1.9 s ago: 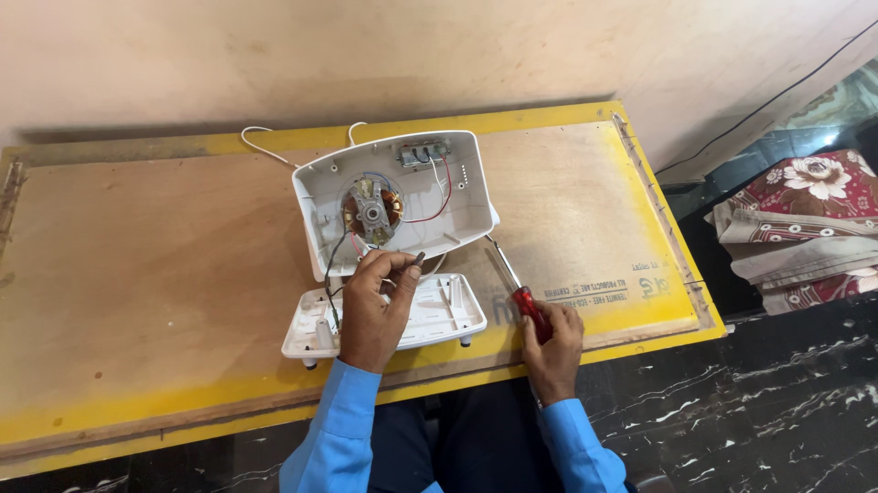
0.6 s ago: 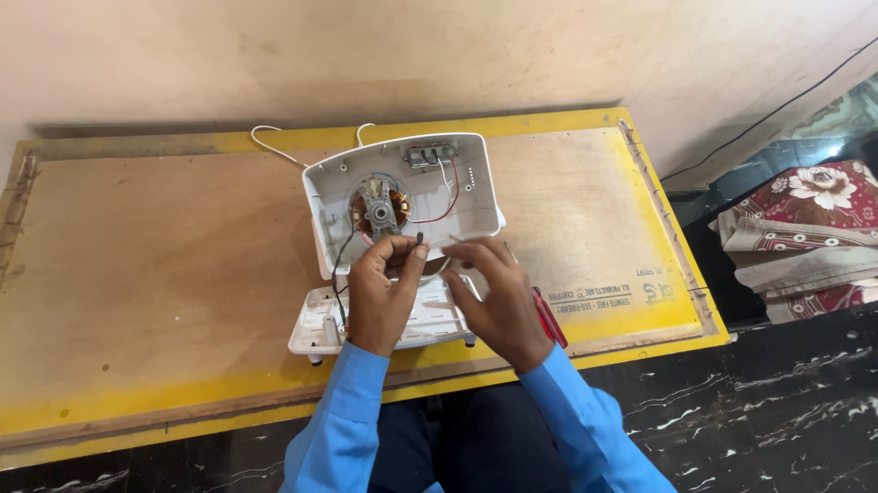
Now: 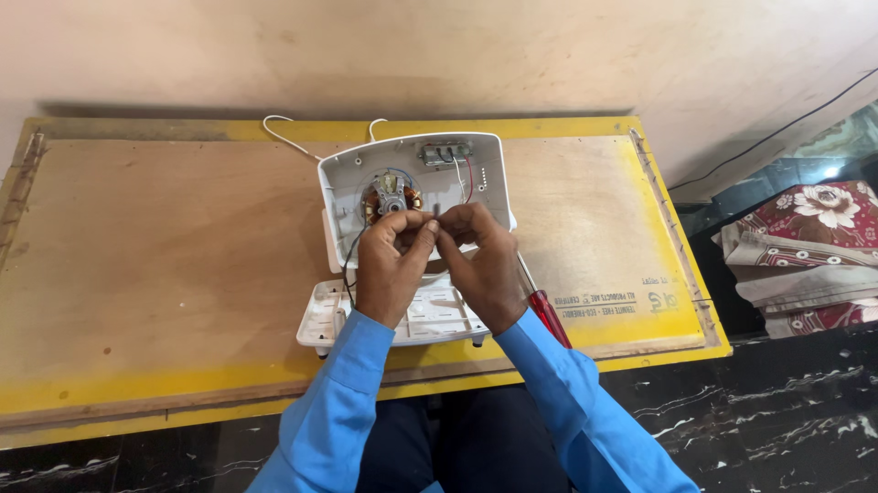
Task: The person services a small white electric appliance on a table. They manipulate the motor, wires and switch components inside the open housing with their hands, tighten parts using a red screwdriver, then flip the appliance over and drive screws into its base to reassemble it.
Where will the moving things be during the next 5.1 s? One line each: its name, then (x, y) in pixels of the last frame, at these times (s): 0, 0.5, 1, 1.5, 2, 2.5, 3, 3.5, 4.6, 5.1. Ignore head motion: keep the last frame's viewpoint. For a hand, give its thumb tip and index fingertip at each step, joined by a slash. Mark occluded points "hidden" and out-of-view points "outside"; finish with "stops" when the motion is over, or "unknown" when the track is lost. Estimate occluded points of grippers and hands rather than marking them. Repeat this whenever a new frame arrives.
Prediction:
white appliance housing with motor: (414, 200) (414, 200) (420, 205) (426, 208) stops
red wire with connector: (436, 212) (455, 191) (454, 188) (451, 180) stops
left hand: (435, 226)/(436, 222) (414, 173)/(412, 160) (422, 142)/(416, 141) (430, 146)/(419, 147) (431, 145)/(422, 148) (431, 145)/(423, 147) (429, 144)/(422, 148) (431, 145)/(423, 148) (432, 149)/(427, 148) (433, 152)/(429, 151)
right hand: (436, 229)/(444, 220) (450, 206)/(460, 195) (459, 201)/(461, 197) (459, 193)/(460, 192) (459, 190)/(461, 190) (465, 192)/(467, 192) (462, 190)/(464, 190) (460, 187)/(461, 184) (452, 187)/(454, 185) (451, 189)/(453, 190)

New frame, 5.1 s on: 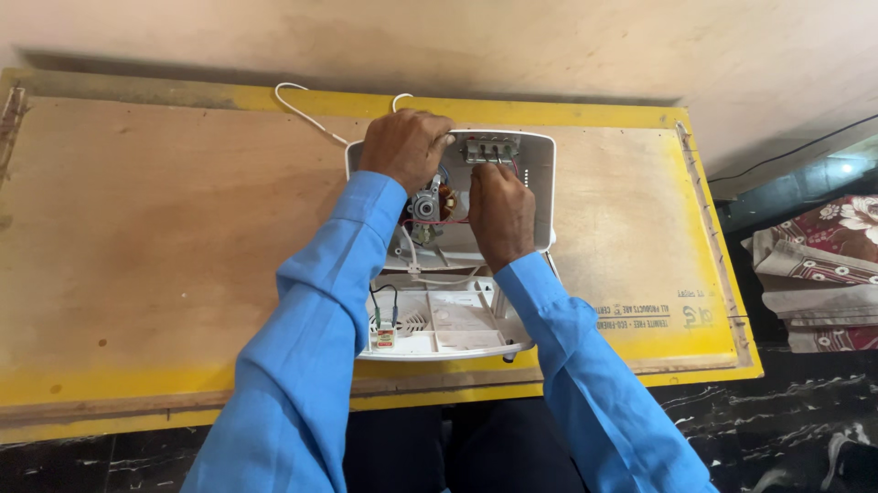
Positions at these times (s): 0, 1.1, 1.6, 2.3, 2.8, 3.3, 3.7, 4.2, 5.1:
red-handled screwdriver: hidden hidden (562, 301) (562, 301) (562, 301) (562, 301) (562, 301) (562, 301) (616, 307)
white vented base cover: (435, 318) (435, 318) (435, 318) (470, 313) stops
left hand: (459, 133)/(454, 131) (446, 134)/(442, 122) (247, 226)/(250, 210) (353, 309)/(375, 290) (302, 283)/(310, 259) (343, 217)/(339, 187) (335, 212)/(336, 181) (317, 233)/(310, 214) (332, 240)/(335, 225)
right hand: (474, 174)/(475, 175) (521, 269)/(518, 256) (523, 333)/(519, 294) (543, 335)/(535, 305) (572, 286)/(566, 267) (529, 220)/(530, 209) (522, 238)/(525, 232) (553, 294)/(568, 276) (598, 317)/(596, 311)

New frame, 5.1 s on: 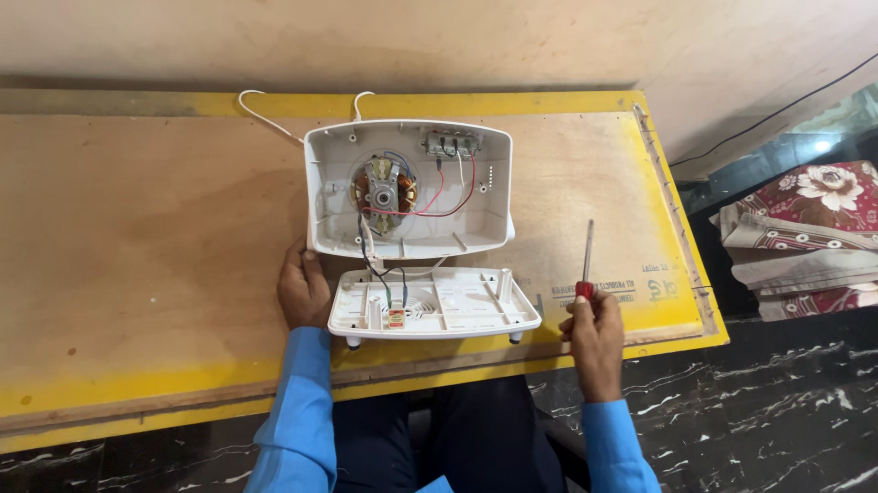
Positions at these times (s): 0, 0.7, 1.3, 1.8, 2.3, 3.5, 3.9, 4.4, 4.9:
red-handled screwdriver: (584, 286) (535, 232) (461, 200) (455, 197) (454, 183) (452, 199) (468, 192) (463, 188) (439, 177)
left hand: (309, 243)/(311, 228) (325, 245)/(312, 228) (327, 252)/(317, 235) stops
right hand: (576, 301)/(575, 295) (573, 259)/(589, 238) (501, 226)/(515, 198) (497, 224)/(511, 196) (502, 215)/(520, 186) (502, 227)/(519, 199) (533, 223)/(560, 195) (513, 218)/(533, 191) (474, 206)/(486, 178)

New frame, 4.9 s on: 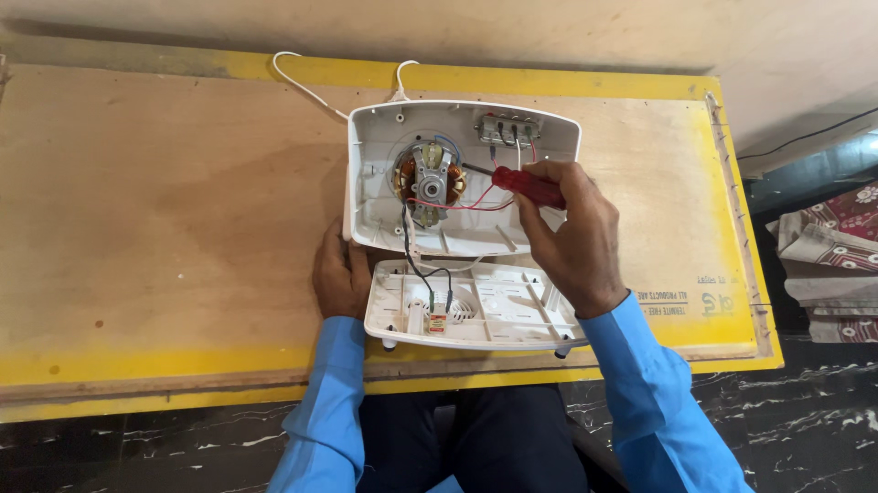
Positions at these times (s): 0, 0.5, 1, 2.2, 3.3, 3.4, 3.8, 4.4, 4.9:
red-handled screwdriver: (508, 178) (501, 176) (503, 175) (573, 245) (492, 224) (463, 220) (440, 220) (477, 152) (472, 137)
right hand: (518, 196)/(535, 167) (508, 195)/(521, 168) (511, 191)/(527, 163) (606, 257)/(642, 223) (528, 241)/(557, 201) (499, 238)/(518, 197) (464, 232)/(475, 195) (510, 174)/(534, 137) (499, 156)/(517, 125)

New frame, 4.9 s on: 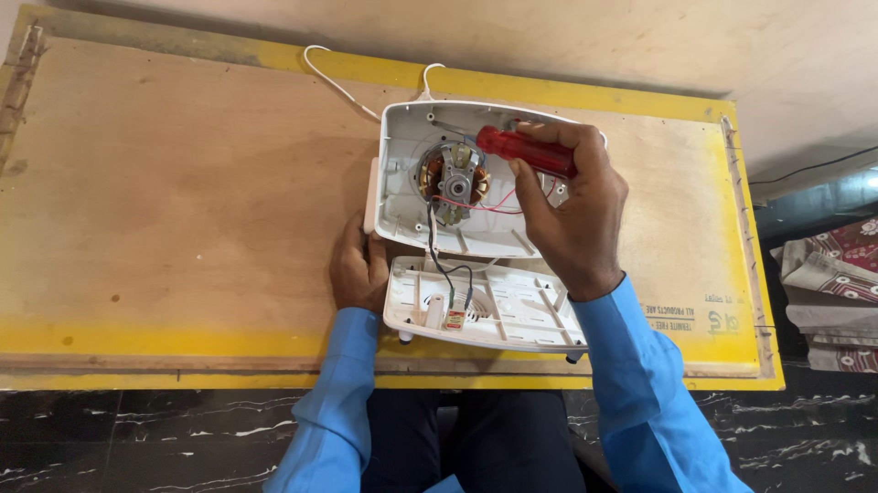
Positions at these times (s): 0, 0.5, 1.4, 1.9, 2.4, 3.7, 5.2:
red-handled screwdriver: (495, 141) (615, 193) (593, 279) (593, 276) (604, 279) stops
left hand: (377, 229)/(368, 210) (375, 229)/(367, 208) (357, 235)/(342, 205) (378, 270)/(363, 235) (377, 283)/(375, 243) (375, 278)/(374, 244) (392, 287)/(375, 249)
right hand: (519, 163)/(540, 133) (656, 220)/(688, 207) (593, 299)/(610, 298) (578, 315)/(598, 293) (542, 311)/(555, 276) (535, 296)/(553, 271) (532, 303)/(555, 276)

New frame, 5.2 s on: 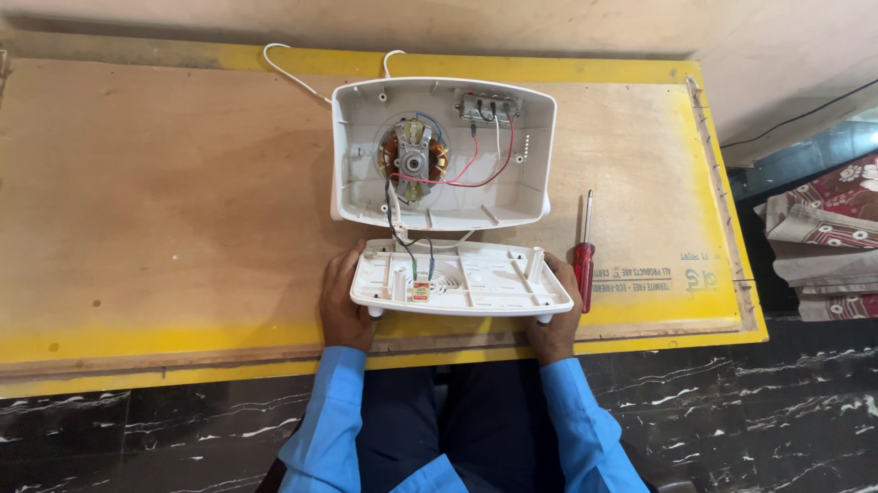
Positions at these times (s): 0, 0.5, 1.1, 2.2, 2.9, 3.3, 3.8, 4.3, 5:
white vented base cover: (461, 277) (463, 279) (453, 293) (432, 271) (433, 153) stops
left hand: (378, 277)/(360, 243) (378, 286)/(360, 242) (367, 294)/(354, 256) (322, 292)/(313, 274) (329, 177)/(320, 156) (338, 172)/(328, 157) (343, 182)/(333, 167) (344, 171)/(331, 153) (343, 175)/(326, 155)
right hand: (521, 282)/(541, 254) (524, 281)/(540, 251) (523, 300)/(542, 267) (531, 297)/(540, 281) (538, 194)/(555, 180) (529, 190)/(545, 180) (532, 196)/(546, 187) (531, 186)/(542, 180) (489, 214)/(540, 162)

